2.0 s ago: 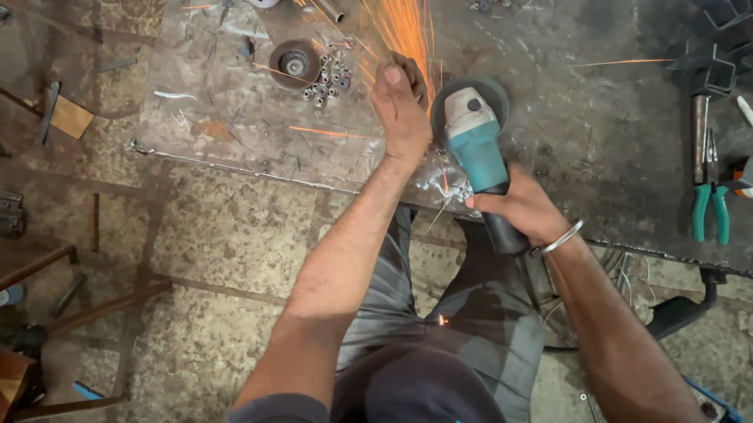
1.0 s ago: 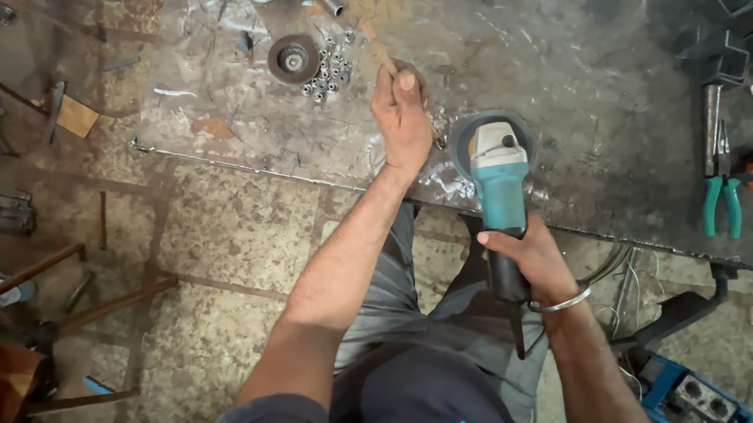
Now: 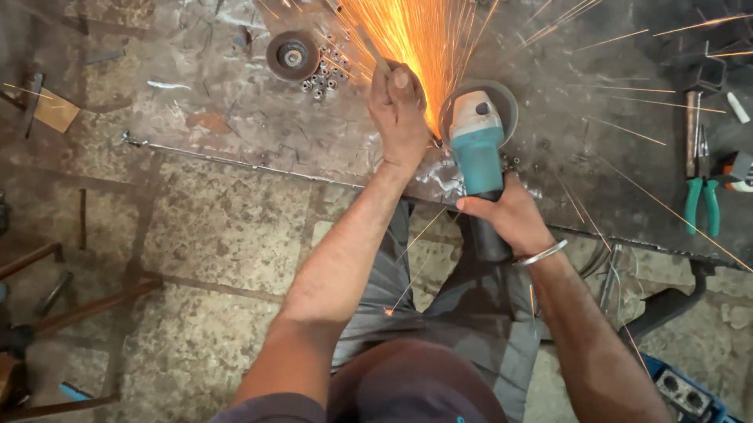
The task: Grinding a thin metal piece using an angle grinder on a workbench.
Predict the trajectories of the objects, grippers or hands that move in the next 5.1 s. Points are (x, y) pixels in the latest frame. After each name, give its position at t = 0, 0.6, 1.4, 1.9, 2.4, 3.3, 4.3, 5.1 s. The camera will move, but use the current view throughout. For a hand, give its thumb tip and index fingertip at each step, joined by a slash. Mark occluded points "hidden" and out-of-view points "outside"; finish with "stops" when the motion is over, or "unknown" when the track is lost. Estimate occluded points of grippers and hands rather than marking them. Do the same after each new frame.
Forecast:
teal angle grinder: (479, 159) (490, 193) (502, 206) (499, 197) (493, 178) (566, 233) (564, 234) hidden
flat wooden stick: (391, 78) (395, 80) (395, 71) (405, 58) (414, 66) (330, 99) (388, 93) (340, 63)
left hand: (400, 72)/(409, 79) (406, 74)/(413, 82) (404, 63)/(411, 68) (400, 39)/(415, 52) (409, 47)/(421, 43) (282, 60)/(313, 91) (416, 86)/(394, 88) (369, 51)/(370, 48)
right hand: (463, 203)/(483, 186) (475, 235)/(484, 219) (484, 250)/(491, 238) (483, 244)/(491, 230) (476, 221)/(490, 207) (541, 273)/(542, 256) (540, 274)/(542, 260) unknown

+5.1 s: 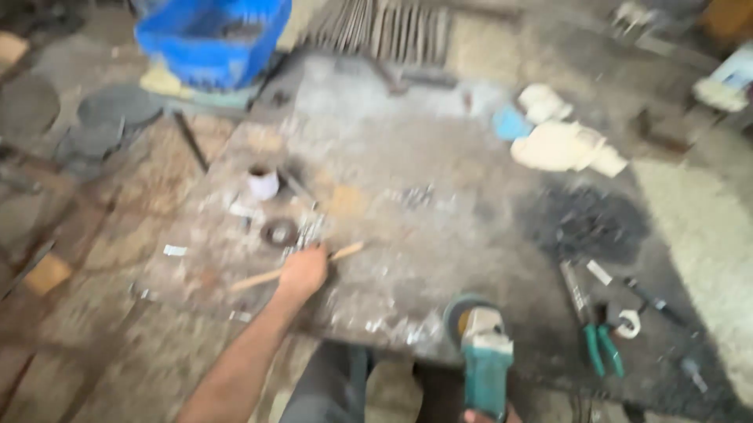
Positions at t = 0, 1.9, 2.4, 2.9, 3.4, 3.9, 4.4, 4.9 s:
teal angle grinder: hidden hidden hidden (534, 374) (533, 380) (529, 385) (493, 388) (487, 388)
flat wooden stick: (299, 268) (328, 196) (353, 203) (357, 239) (354, 233) (358, 268) (362, 233) (355, 248)
left hand: (321, 258)/(322, 257) (343, 187)/(344, 185) (376, 185)/(376, 182) (376, 231)/(377, 225) (378, 229)/(373, 224) (376, 272)/(372, 267) (378, 234)/(374, 246) (356, 222)/(365, 242)

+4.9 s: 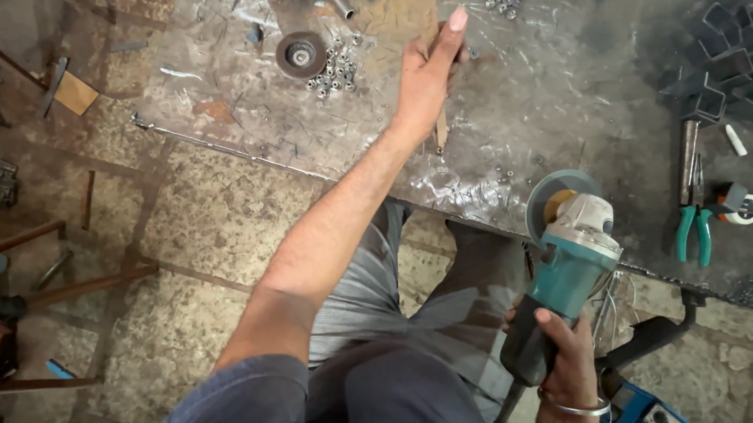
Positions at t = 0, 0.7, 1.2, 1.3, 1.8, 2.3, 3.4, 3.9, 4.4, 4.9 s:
teal angle grinder: (565, 274) (551, 273) (540, 266) (531, 260) (482, 208) (486, 204) (491, 213) (481, 193) (496, 181) (496, 211)
flat wooden stick: (445, 68) (467, 63) (453, 64) (438, 66) (409, 72) (415, 69) (425, 69) (429, 68) stops
left hand: (458, 21)/(461, 59) (498, 56)/(489, 77) (464, 43)/(474, 56) (440, 33)/(448, 57) (411, 46)/(416, 76) (419, 39)/(420, 74) (432, 38)/(426, 71) (439, 42)/(434, 75) (425, 42)/(434, 74) (425, 30)/(433, 67)
right hand: (542, 310)/(529, 297) (530, 307)/(522, 297) (517, 302)/(513, 290) (510, 294)/(513, 281) (459, 242)/(471, 229) (465, 239)/(475, 226) (468, 248)/(483, 238) (461, 228)/(476, 216) (469, 218)/(481, 213) (471, 244)/(485, 236)

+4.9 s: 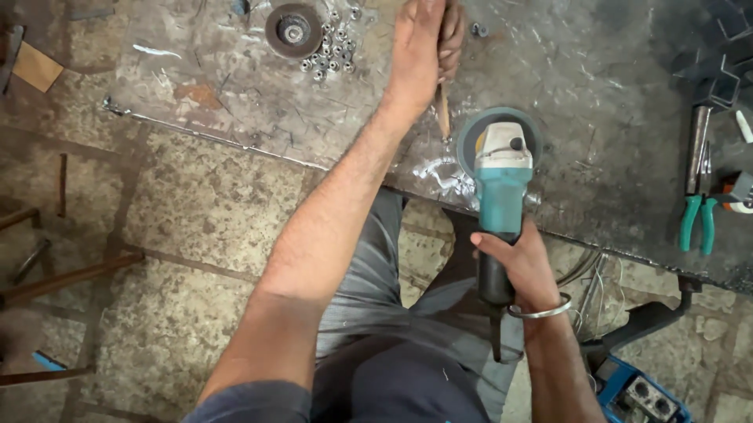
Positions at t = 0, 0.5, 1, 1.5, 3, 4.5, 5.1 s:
teal angle grinder: (502, 200) (497, 177) (492, 159) (512, 201) (523, 205) (499, 185) (496, 171)
flat wooden stick: (440, 45) (431, 46) (428, 49) (420, 56) (475, 55) (412, 61) (415, 62)
left hand: outside/(440, 37) outside/(433, 41) outside/(429, 44) outside/(423, 49) (491, 42)/(493, 19) (398, 22)/(409, 51) (402, 26)/(411, 57)
right hand: (476, 236)/(490, 226) (479, 219)/(492, 205) (480, 207)/(490, 187) (494, 246)/(512, 221) (497, 243)/(509, 226) (477, 222)/(485, 207) (473, 210)/(493, 193)

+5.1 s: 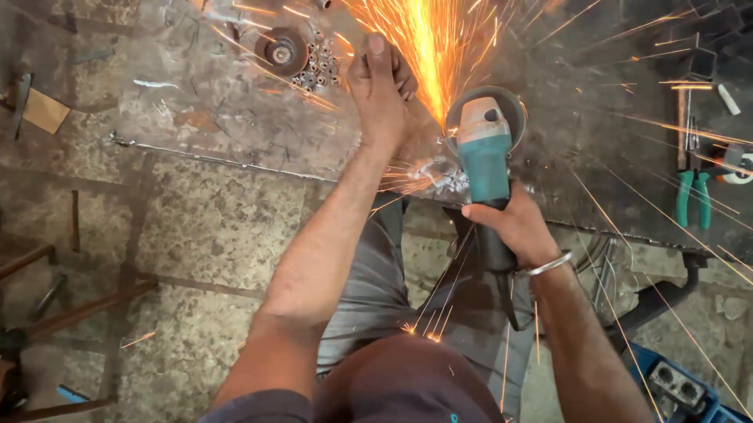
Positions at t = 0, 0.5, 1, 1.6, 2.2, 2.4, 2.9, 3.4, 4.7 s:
teal angle grinder: (487, 168) (500, 193) (488, 182) (480, 175) (489, 184) (505, 189) (489, 172) (481, 151) (494, 177)
flat wooden stick: (392, 73) (384, 73) (381, 76) (384, 77) (383, 75) (383, 75) (394, 65) (399, 61) (403, 54)
left hand: (373, 41)/(388, 68) (373, 49)/(387, 77) (372, 53)/(384, 81) (369, 51)/(380, 84) (379, 50)/(392, 77) (374, 46)/(387, 79) (380, 34)/(392, 63) (413, 31)/(406, 61) (409, 25)/(397, 57)
right hand: (468, 209)/(487, 190) (479, 235)/(487, 225) (468, 221)/(476, 213) (461, 215)/(477, 194) (473, 224)/(493, 205) (483, 227)/(493, 215) (472, 212)/(483, 197) (473, 193)/(486, 168) (478, 217)/(485, 202)

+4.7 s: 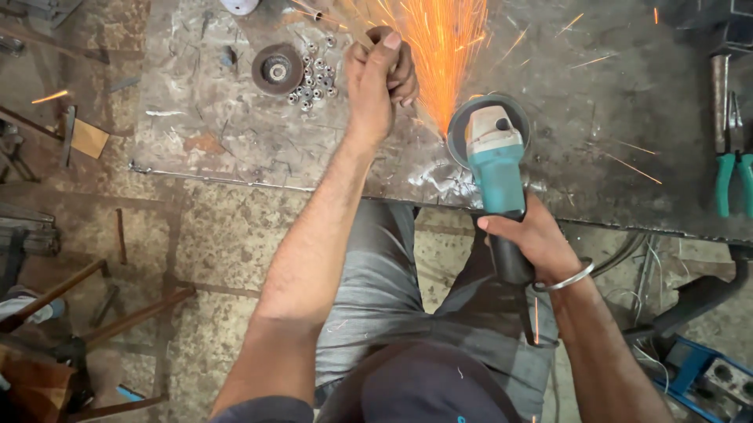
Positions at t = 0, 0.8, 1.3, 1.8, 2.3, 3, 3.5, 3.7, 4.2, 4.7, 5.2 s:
teal angle grinder: (499, 180) (489, 174) (499, 219) (542, 246) (545, 243) (555, 237) (551, 238) (555, 236) (596, 246) (570, 248) (563, 250)
flat wooden stick: (388, 66) (388, 73) (360, 88) (348, 105) (363, 84) (321, 111) (293, 118) (289, 100) (389, 43) (380, 119) (403, 38)
left hand: (390, 38)/(384, 69) (400, 50)/(399, 76) (359, 53)/(364, 84) (322, 63)/(332, 94) (387, 58)/(386, 86) (352, 96)/(351, 91) (326, 97)/(321, 92) (319, 75)/(316, 68) (434, 31)/(434, 30) (416, 120)/(413, 112) outside
right hand: (482, 222)/(492, 206) (474, 217)/(499, 199) (485, 265)/(495, 242) (520, 289)/(530, 263) (523, 285)/(527, 271) (533, 273)/(538, 262) (530, 274)/(536, 260) (535, 273)/(541, 261) (569, 280)/(568, 271) (548, 283)/(541, 276) (543, 288)/(535, 283)

